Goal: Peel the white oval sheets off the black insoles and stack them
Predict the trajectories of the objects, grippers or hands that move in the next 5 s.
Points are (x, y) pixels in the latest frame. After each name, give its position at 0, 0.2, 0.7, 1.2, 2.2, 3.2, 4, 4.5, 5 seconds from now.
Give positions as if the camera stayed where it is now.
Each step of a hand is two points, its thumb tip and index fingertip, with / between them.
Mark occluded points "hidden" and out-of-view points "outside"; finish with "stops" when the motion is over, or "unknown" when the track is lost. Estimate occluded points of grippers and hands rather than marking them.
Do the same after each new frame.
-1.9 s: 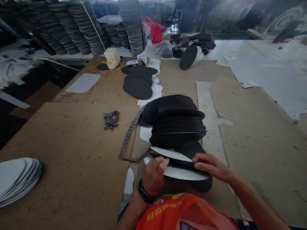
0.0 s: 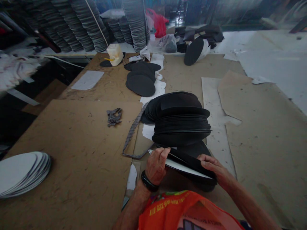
bunch of white-backed black oval insoles: (184, 166) (184, 165) (179, 167) (182, 174) (178, 168) (179, 165) (172, 160) (178, 161) (177, 160)
left hand: (162, 160)/(170, 150) (164, 162)/(170, 155) (162, 166)/(167, 165) (164, 176)/(168, 177) (159, 172)/(168, 163) (160, 174)/(169, 167) (159, 166)/(165, 153) (163, 169)/(170, 162) (164, 167)/(170, 161)
right hand: (202, 163)/(200, 165) (202, 163)/(201, 165) (199, 177)/(194, 175) (190, 147)/(187, 141) (187, 154)/(187, 155) (188, 142)/(186, 138) (185, 156)/(188, 160) (188, 142)/(183, 138) (187, 142)/(183, 139)

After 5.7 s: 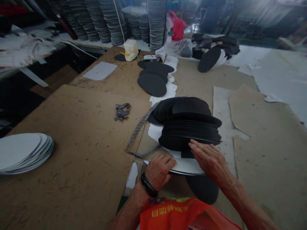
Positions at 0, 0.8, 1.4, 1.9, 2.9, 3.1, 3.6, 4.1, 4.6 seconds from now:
bunch of white-backed black oval insoles: (183, 167) (180, 167) (179, 163) (179, 163) (181, 160) (181, 161) (186, 159) stops
left hand: (170, 171)/(175, 166) (170, 172)/(173, 167) (166, 166)/(175, 156) (166, 168)/(172, 163) (167, 167)/(172, 161) (166, 164)/(171, 159) (173, 164)/(179, 156) (171, 166)/(178, 161) (170, 166)/(178, 161)
right hand: (195, 151)/(188, 145) (160, 145)/(160, 146) (189, 159)/(186, 155) (190, 159)/(188, 158) (198, 148)/(197, 148) (199, 153)/(197, 154) (200, 155)/(197, 154) (200, 145)/(197, 139) (199, 145)/(196, 142)

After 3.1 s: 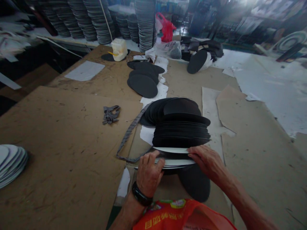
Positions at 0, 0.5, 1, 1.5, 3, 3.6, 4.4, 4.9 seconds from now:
bunch of white-backed black oval insoles: (174, 163) (178, 161) (178, 163) (178, 163) (181, 163) (184, 164) (178, 165) (142, 173)
left hand: (159, 168)/(163, 162) (165, 167)/(171, 159) (163, 170)/(171, 164) (163, 169)/(170, 163) (162, 166)/(161, 159) (158, 160)/(158, 158) (158, 159)/(158, 157) (138, 186)/(134, 171)
right hand: (190, 154)/(189, 155) (192, 156)/(189, 155) (192, 146)/(188, 139) (190, 146)/(188, 143) (202, 170)/(195, 163) (204, 172)/(200, 164) (200, 169)/(197, 163) unknown

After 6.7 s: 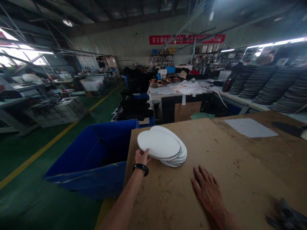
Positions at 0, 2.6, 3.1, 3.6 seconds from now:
bunch of white-backed black oval insoles: (159, 144) (170, 146) (172, 146) (176, 139)
left hand: (149, 147)/(144, 148) (156, 139)/(149, 136) (150, 136)/(146, 135) outside

